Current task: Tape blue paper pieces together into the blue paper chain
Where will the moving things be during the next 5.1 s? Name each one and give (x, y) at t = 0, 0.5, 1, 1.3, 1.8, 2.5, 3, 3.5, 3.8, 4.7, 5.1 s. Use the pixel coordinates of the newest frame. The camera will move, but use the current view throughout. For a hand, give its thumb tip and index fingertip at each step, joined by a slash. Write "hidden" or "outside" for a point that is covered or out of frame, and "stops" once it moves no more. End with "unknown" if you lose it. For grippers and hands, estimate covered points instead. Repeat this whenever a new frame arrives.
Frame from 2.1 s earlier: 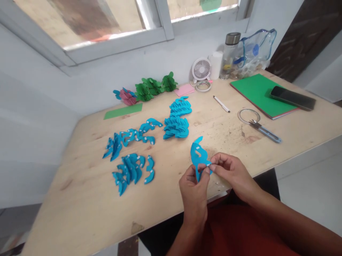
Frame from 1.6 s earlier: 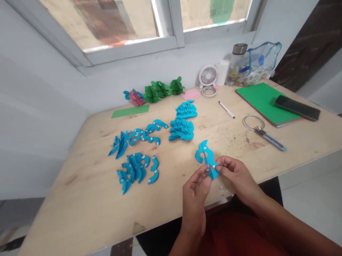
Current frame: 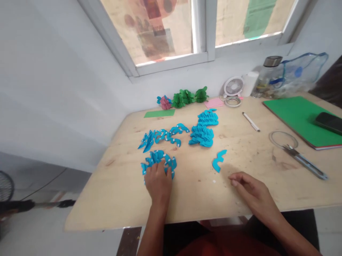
blue wavy paper piece: (219, 160) (218, 161) (224, 158) (225, 160) (225, 159) (242, 206) (247, 189) (246, 177) (235, 175) (218, 168) (218, 168)
left hand: (168, 167)/(168, 162) (202, 174)/(204, 173) (210, 183)/(215, 181) (212, 184)/(216, 189) (239, 248)/(237, 253) (248, 192)/(253, 208) (252, 182)/(247, 185) (245, 173)/(242, 171) (230, 175)/(230, 165) (215, 170)/(214, 158) (214, 170)/(215, 159)
right hand: (233, 181)/(230, 181) (228, 155)/(223, 154) (236, 161)/(238, 163) (237, 164)/(240, 165) (237, 164)/(240, 166) (254, 201)/(254, 207) (273, 167)/(268, 167) (297, 149)/(296, 151) (298, 152)/(298, 152) (294, 148)/(290, 147) (291, 148)/(286, 149)

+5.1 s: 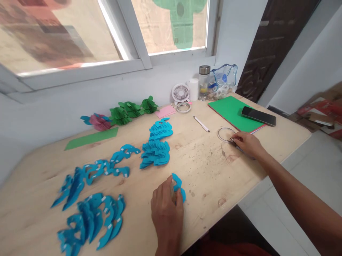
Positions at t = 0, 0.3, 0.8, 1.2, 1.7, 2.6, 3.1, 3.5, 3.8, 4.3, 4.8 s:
left hand: (175, 190)/(173, 177) (175, 191)/(173, 178) (174, 191)/(173, 178) (174, 189)/(171, 179) (175, 189)/(171, 181) (235, 159)/(237, 148) (237, 158)/(237, 149) stops
right hand: (235, 139)/(232, 141) (235, 139)/(233, 141) (234, 138)/(234, 141) (234, 139)/(234, 141) (235, 138)/(235, 141) (236, 138)/(234, 140) (236, 139)/(236, 141) (238, 137)/(238, 140) (238, 137)/(235, 136) (236, 139)/(232, 133) (237, 140)/(231, 134)

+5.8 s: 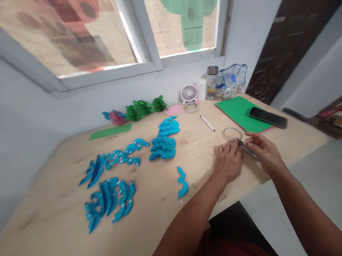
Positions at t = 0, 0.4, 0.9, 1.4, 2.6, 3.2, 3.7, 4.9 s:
blue wavy paper piece: (182, 182) (182, 182) (183, 179) (185, 183) (176, 188) (177, 190) stops
left hand: (241, 157)/(241, 149) (216, 173)/(217, 171) (180, 184)/(180, 181) (181, 185)/(182, 186) (174, 178)/(176, 177) (175, 180)/(178, 178) stops
right hand: (247, 143)/(246, 134) (229, 150)/(229, 141) (189, 168)/(187, 160) (186, 170)/(187, 154) (182, 176)/(182, 159) (181, 177)/(181, 161) (181, 178)/(181, 163) (184, 180)/(185, 163)

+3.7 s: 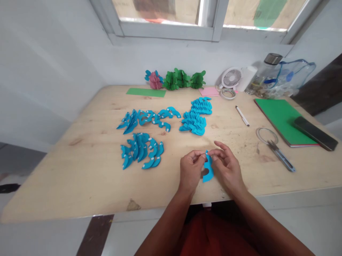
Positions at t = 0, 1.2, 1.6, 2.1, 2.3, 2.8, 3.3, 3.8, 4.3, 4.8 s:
blue wavy paper piece: (208, 166) (208, 166) (211, 169) (210, 164) (212, 164) (215, 166) (213, 165) (212, 163) stops
left hand: (207, 156)/(208, 156) (208, 157)/(208, 158) (211, 165)/(212, 163) (209, 164)/(209, 166) (211, 164)/(210, 165) (215, 167)/(213, 167) (214, 166)/(212, 166) (213, 166)/(211, 164) (213, 167)/(210, 162) (209, 167)/(208, 159)
right hand: (213, 156)/(215, 143) (214, 159)/(218, 145) (214, 157)/(218, 143) (224, 163)/(223, 152) (225, 173)/(217, 164) (229, 177)/(215, 174) (222, 179)/(214, 173) (222, 177)/(215, 169) (220, 177)/(213, 168) (218, 181)/(210, 168)

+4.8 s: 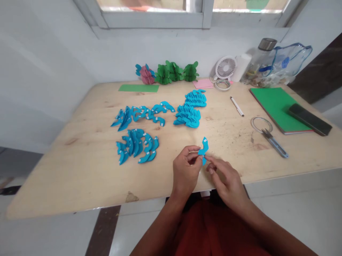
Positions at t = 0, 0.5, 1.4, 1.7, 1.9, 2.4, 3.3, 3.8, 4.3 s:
left hand: (203, 157)/(201, 150) (202, 155)/(201, 149) (205, 154)/(201, 148) (206, 153)/(201, 148) (206, 153)/(201, 148) (205, 152)/(200, 146) (199, 152)/(195, 146) (203, 153)/(197, 146) (206, 155)/(203, 149)
right hand: (211, 170)/(204, 159) (216, 164)/(211, 154) (215, 160)/(208, 156) (214, 159)/(207, 155) (215, 158)/(208, 155) (214, 161)/(207, 155) (203, 177)/(201, 154) (213, 168)/(210, 155) (207, 154)/(207, 159)

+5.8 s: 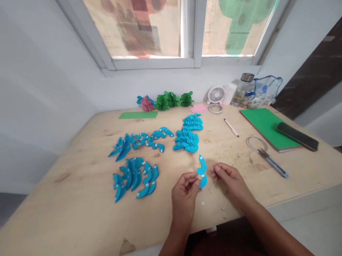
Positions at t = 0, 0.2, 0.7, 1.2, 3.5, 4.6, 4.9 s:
blue wavy paper piece: (202, 171) (201, 172) (202, 172) (199, 172) (195, 179) hidden hidden
thin white tape roll: (256, 144) (256, 144) (256, 144) (256, 144) hidden (215, 142) (218, 143)
blue-handled snips: (274, 164) (274, 164) (274, 164) hidden hidden (237, 141) (237, 140)
left hand: (202, 181)/(199, 177) (200, 180)/(199, 179) (201, 180)/(201, 181) (193, 180)/(195, 181) (220, 163)/(224, 157) (212, 151)/(211, 154) (214, 152)/(213, 156)
right hand: (215, 166)/(212, 174) (226, 150)/(224, 153) (216, 138)/(213, 137) (254, 143)/(251, 142) unknown

